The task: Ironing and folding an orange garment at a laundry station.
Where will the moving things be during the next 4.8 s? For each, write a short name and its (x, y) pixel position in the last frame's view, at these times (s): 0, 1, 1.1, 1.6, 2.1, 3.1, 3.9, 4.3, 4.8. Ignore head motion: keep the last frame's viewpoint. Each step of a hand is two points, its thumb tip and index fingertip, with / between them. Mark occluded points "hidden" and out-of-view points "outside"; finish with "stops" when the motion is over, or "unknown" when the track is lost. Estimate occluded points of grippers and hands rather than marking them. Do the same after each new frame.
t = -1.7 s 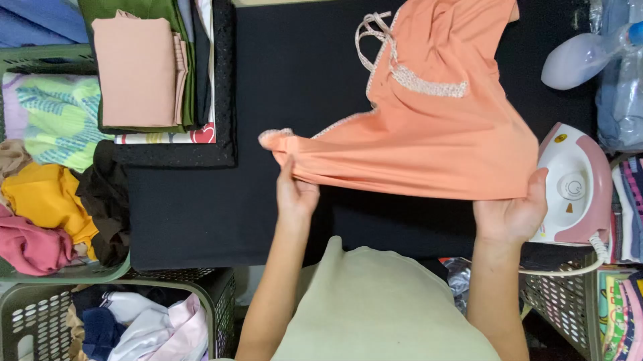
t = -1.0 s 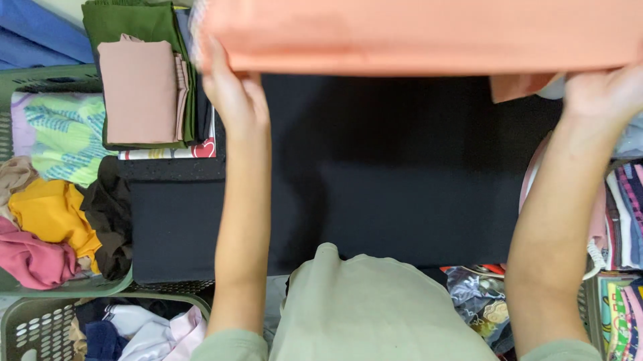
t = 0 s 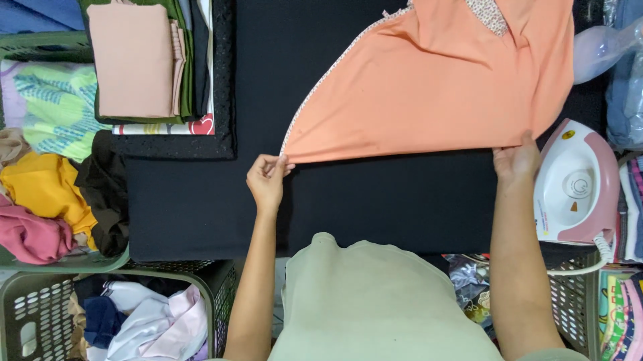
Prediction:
orange garment with floral trim: (447, 85) (431, 75) stops
pink and white iron: (577, 186) (572, 179) (567, 173) (471, 131) (427, 107) (359, 84) (342, 109) (341, 113) (351, 129)
left hand: (283, 155)/(283, 159) (360, 149)/(340, 121) (371, 148)/(349, 118) (370, 148)/(333, 120) (352, 146)/(325, 114) (350, 152)/(310, 124) (338, 174)/(299, 150) (330, 186)/(294, 162) (314, 187)/(281, 167)
right hand: (532, 130)/(521, 118) (580, 177)/(609, 167) (574, 175)/(606, 173) (467, 124)/(487, 115) (412, 109)/(435, 103) (350, 84)/(375, 78) (326, 120)/(347, 102) (329, 123)/(352, 107) (333, 137)/(359, 126)

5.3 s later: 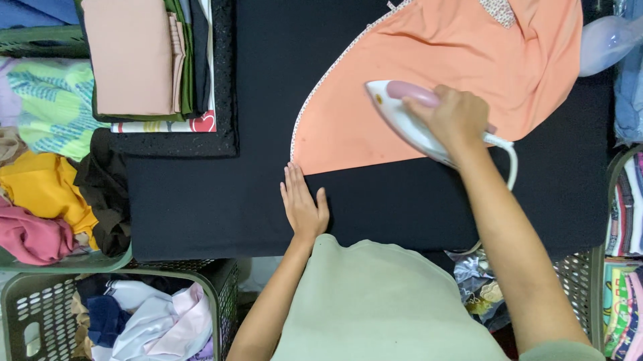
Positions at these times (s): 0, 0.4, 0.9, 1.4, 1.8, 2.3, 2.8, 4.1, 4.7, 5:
orange garment with floral trim: (437, 72) (437, 72) (459, 91) (512, 99) (486, 110) (510, 98) (512, 110) (454, 16) (418, 69) (424, 82)
pink and white iron: (422, 118) (440, 178) (574, 200) (617, 214) stops
left hand: (321, 187)/(295, 165) (318, 178)/(299, 156) (313, 162)/(310, 154) (375, 197)/(380, 190) (368, 123)/(387, 129) (428, 129)/(431, 120) (401, 161)/(427, 163) outside (258, 132)/(259, 128) (252, 162)/(249, 154)
right hand: (399, 108)/(429, 105) (422, 172)/(450, 168) (592, 188)/(616, 188) (363, 183)/(371, 150) (383, 225)/(369, 220) (449, 201)/(439, 201) (464, 171)/(453, 149) outside (563, 103)/(568, 84) (551, 134)/(573, 122)

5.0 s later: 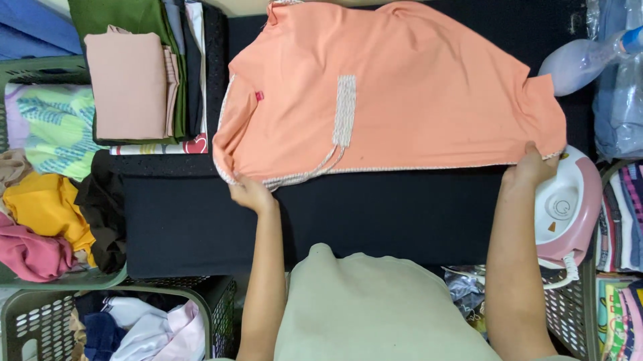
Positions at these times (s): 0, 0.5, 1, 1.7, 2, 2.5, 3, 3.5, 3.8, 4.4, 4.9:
orange garment with floral trim: (387, 95) (376, 88) stops
pink and white iron: (567, 206) (567, 206) (555, 194) (432, 147) (420, 144) (417, 144) (384, 119) (372, 109) (372, 113) (370, 120) (385, 121)
left hand: (237, 173)/(234, 166) (290, 172)/(259, 162) (369, 177)/(365, 150) (363, 173)/(354, 164) (362, 173)/(354, 163) (351, 170)/(343, 152) (348, 169)/(341, 152) (349, 171)/(340, 152) (353, 173)/(356, 153) (361, 189)/(358, 171) (360, 187)/(353, 167)
right hand: (528, 142)/(549, 130) (563, 177)/(611, 158) (571, 209)/(591, 201) (438, 145)/(432, 127) (433, 143)/(423, 129) (423, 145)/(423, 127) (394, 112)/(389, 101) (384, 103)/(383, 87) (383, 106)/(382, 95) (382, 116)/(379, 103) (395, 114)/(396, 101)

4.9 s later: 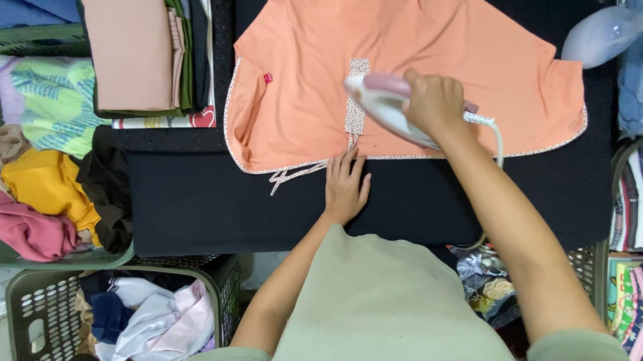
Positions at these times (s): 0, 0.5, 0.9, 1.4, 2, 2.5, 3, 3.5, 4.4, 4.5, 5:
orange garment with floral trim: (394, 65) (394, 65) (423, 84) (449, 91) (463, 93) (469, 117) (449, 136) outside (365, 100) (365, 103) (360, 107)
pink and white iron: (402, 107) (489, 154) (572, 204) (601, 188) stops
left hand: (369, 177)/(363, 156) (348, 173)/(340, 153) (319, 165)/(325, 146) (423, 165)/(418, 146) (382, 187)/(383, 179) (331, 78)/(347, 72) (321, 128)/(319, 108) outside (243, 157)/(238, 157) (240, 166)/(234, 165) (301, 157)/(278, 152)
right hand: (408, 100)/(411, 86) (494, 150)/(508, 133) (591, 210)/(625, 204) (527, 143)/(546, 117) (368, 144)/(378, 115) (453, 201)/(439, 186) (468, 127)/(466, 118) outside (530, 161)/(524, 161) (526, 167)/(520, 166) (521, 151)/(526, 142)

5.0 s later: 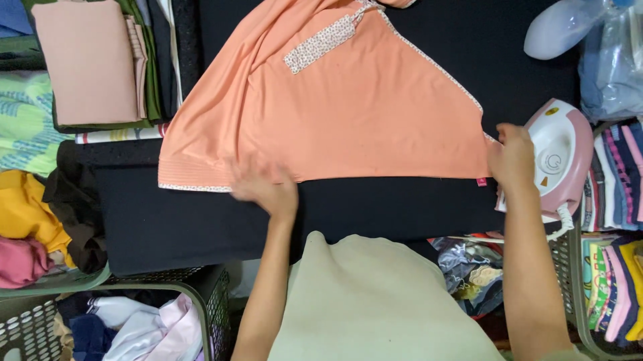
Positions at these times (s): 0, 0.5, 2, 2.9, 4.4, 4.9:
pink and white iron: (553, 162) (553, 162) (456, 135) (420, 107) (337, 100) (342, 144)
left hand: (274, 162)/(250, 159) (341, 160)/(324, 131) (346, 165)/(320, 132) (347, 167)/(320, 134) (346, 167)/(316, 134) (287, 173)/(277, 149)
right hand: (491, 143)/(496, 134) (479, 142)/(495, 128) (467, 141)/(472, 110) (407, 91)/(434, 88) (323, 102)/(357, 89) (332, 152)/(364, 138)

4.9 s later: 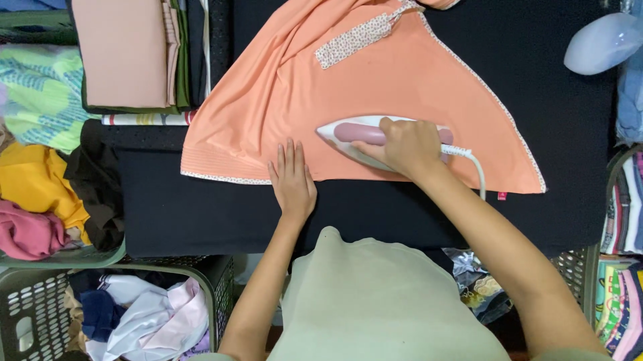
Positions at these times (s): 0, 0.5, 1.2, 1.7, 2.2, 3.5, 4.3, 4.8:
orange garment with floral trim: (352, 100) (352, 100) (352, 100) (352, 100) (352, 100) (352, 100) (356, 117) (441, 110)
pink and white iron: (380, 143) (384, 147) (444, 162) (455, 166) (506, 148) (540, 124) (599, 197) (599, 197)
left hand: (307, 168)/(299, 143) (297, 171)/(291, 146) (359, 145)/(359, 119) (363, 148)/(362, 122) (388, 160)/(362, 122) (391, 162)/(362, 122) (227, 173)/(188, 188) (270, 181)/(247, 171)
right hand: (358, 150)/(390, 138) (359, 158)/(388, 140) (408, 162)/(442, 155) (420, 166)/(453, 159) (491, 129)/(517, 139) (536, 100)/(562, 115) (436, 188)/(442, 183) (633, 150)/(631, 143)

